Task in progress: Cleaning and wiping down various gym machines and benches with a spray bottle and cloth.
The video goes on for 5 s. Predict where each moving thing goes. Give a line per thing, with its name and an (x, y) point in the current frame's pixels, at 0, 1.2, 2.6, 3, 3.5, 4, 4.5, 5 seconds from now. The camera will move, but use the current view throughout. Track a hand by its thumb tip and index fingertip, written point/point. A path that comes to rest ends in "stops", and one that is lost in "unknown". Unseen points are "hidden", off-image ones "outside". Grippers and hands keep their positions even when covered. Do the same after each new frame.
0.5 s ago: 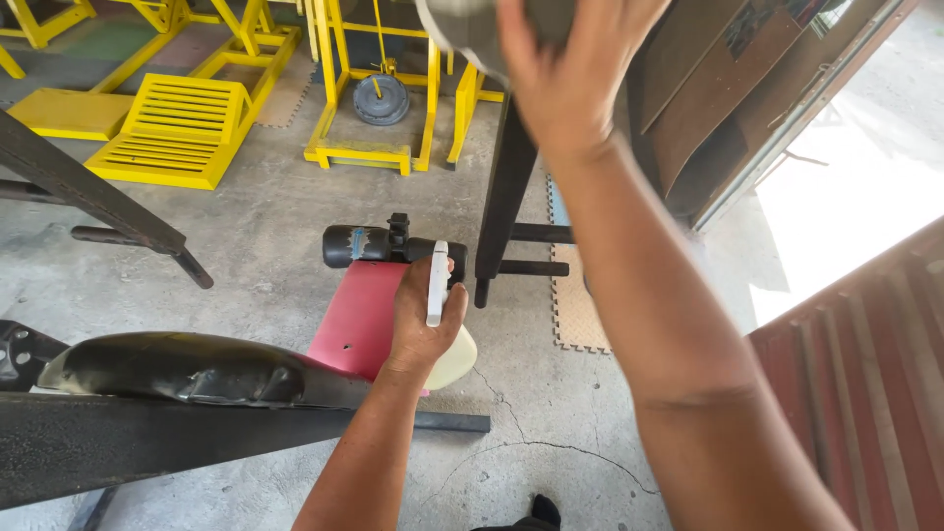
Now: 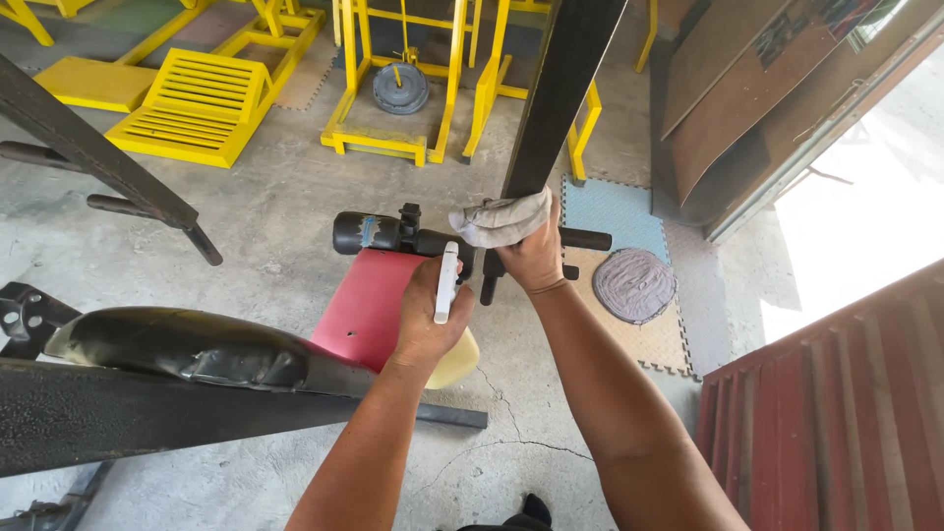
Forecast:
yellow spray bottle with white trigger head: (448, 322) (466, 329) (455, 379) (415, 441) (410, 442) (387, 488) (357, 503) (338, 502)
grey cleaning cloth: (501, 220) (505, 213) (570, 340) (414, 350) (375, 357) (226, 375) (262, 364) (365, 368)
left hand: (463, 289)/(452, 263) (483, 303)/(476, 278) (460, 352)/(446, 332) (405, 412)/(381, 400) (398, 409)/(381, 403) (376, 454)/(347, 439) (349, 466)/(320, 449) (332, 468)/(306, 448)
right hand: (486, 230)/(512, 191) (500, 222)/(535, 186) (578, 340)/(577, 333) (426, 347)/(411, 328) (367, 392)/(367, 350) (273, 355)/(236, 323) (289, 375)/(278, 314) (358, 408)/(354, 371)

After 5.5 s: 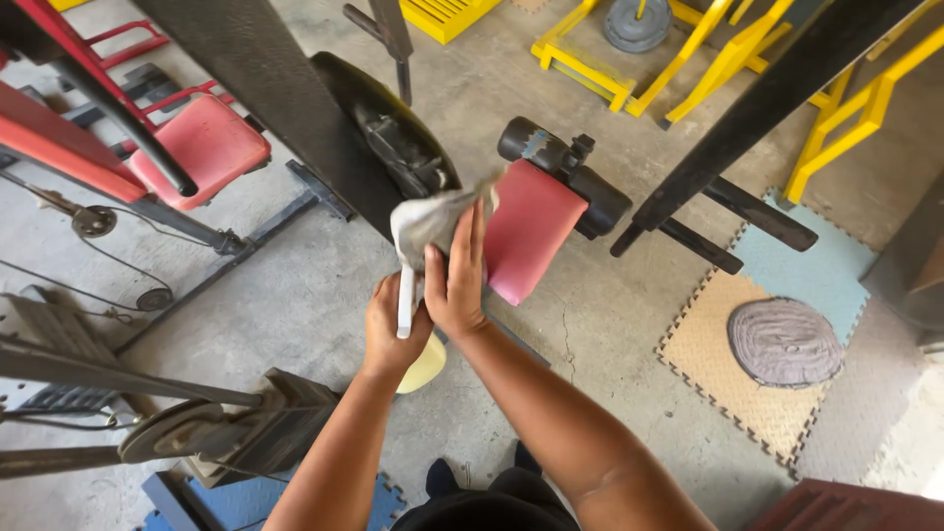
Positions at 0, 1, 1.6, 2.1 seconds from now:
yellow spray bottle with white trigger head: (411, 330) (447, 337) (464, 327) (474, 321)
grey cleaning cloth: (435, 218) (478, 263) (484, 278) (465, 247)
left hand: (424, 303)/(415, 276) (456, 326)/(451, 302) (471, 317)/(465, 297) (481, 308)/(470, 287)
right hand: (433, 246)/(474, 203) (469, 290)/(484, 254) (482, 296)/(482, 271) (478, 265)/(468, 233)

